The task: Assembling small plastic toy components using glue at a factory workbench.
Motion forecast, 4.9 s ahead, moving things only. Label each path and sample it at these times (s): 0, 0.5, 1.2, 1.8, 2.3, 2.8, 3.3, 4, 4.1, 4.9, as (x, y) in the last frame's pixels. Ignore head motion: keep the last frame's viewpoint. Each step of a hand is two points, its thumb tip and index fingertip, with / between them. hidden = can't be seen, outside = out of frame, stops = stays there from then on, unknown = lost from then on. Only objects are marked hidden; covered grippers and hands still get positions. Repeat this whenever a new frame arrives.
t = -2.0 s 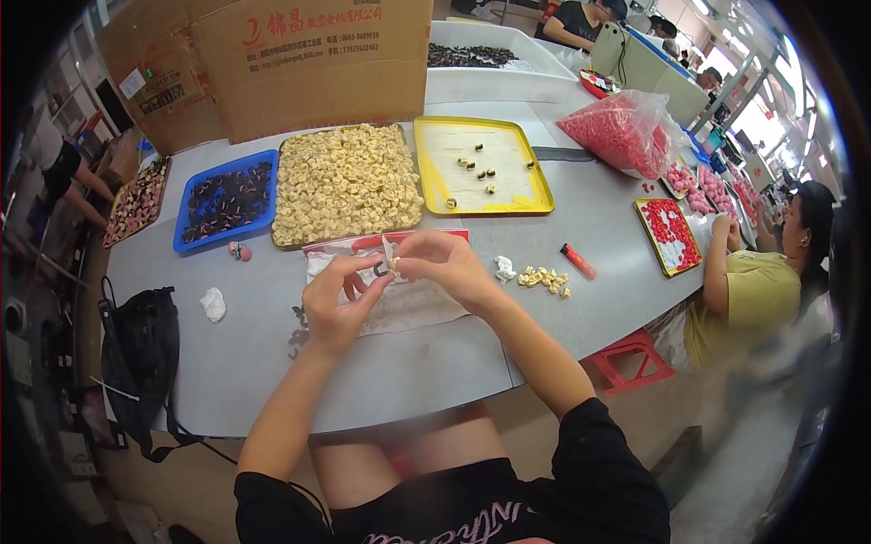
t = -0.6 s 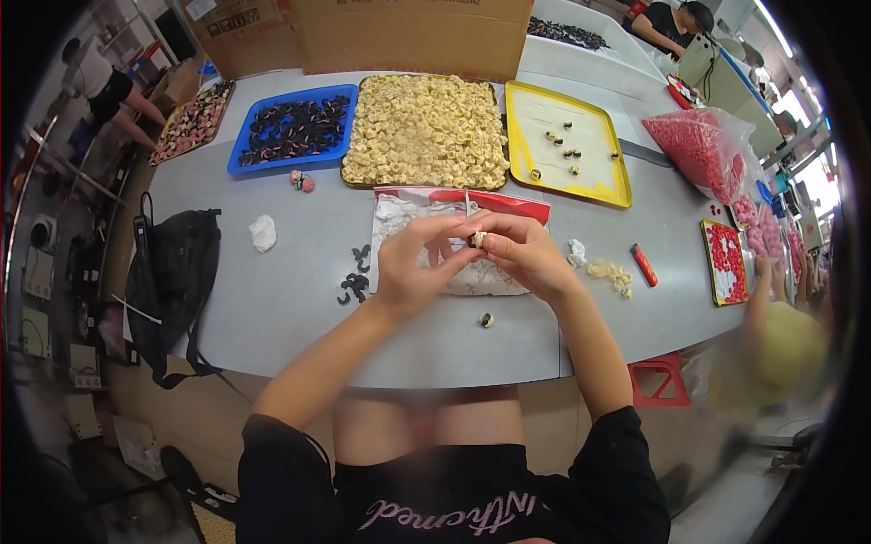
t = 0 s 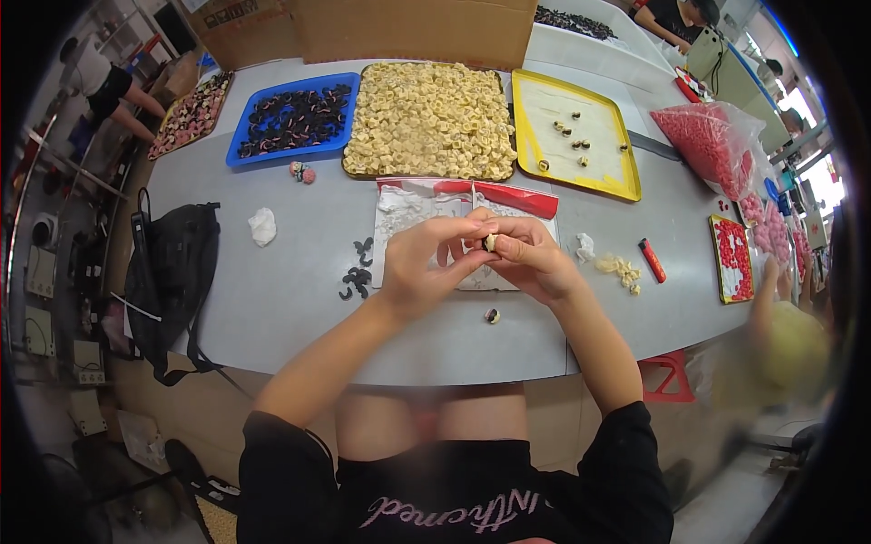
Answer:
small cream and black toy figure head: (489, 242) (500, 286) (502, 292) (499, 269) (488, 282) (491, 290) (491, 280) (497, 249) stops
right hand: (502, 245)/(471, 237) (507, 300)/(484, 286) (508, 306)/(491, 290) (499, 275)/(489, 268) (500, 296)/(479, 281) (501, 305)/(479, 291) (502, 294)/(479, 282) (504, 259)/(482, 247) stops

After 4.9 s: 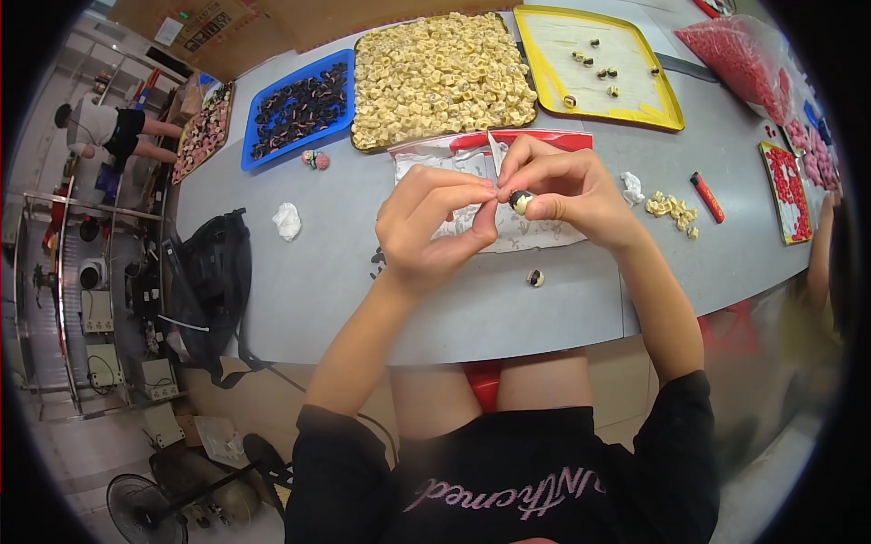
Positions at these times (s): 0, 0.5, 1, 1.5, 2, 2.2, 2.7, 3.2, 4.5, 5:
small cream and black toy figure head: (521, 201) (506, 201) (510, 235) (514, 247) (519, 244) (514, 220) (503, 202) (507, 200) hidden (438, 181)
left hand: (487, 202)/(486, 191) (480, 194)/(474, 188) (506, 242)/(503, 216) (509, 256)/(506, 229) (520, 252)/(511, 229) (514, 229)/(502, 206) (502, 221)/(503, 205) (492, 214)/(515, 199) (483, 177)/(483, 174) (473, 168)/(474, 160)
right hand: (529, 223)/(507, 203) (512, 216)/(499, 198) (517, 244)/(503, 230) (523, 262)/(510, 251) (528, 265)/(517, 248) (523, 225)/(506, 231) (531, 201)/(532, 158) (510, 221)/(497, 193) (552, 258)/(553, 245) (591, 276)/(597, 244)

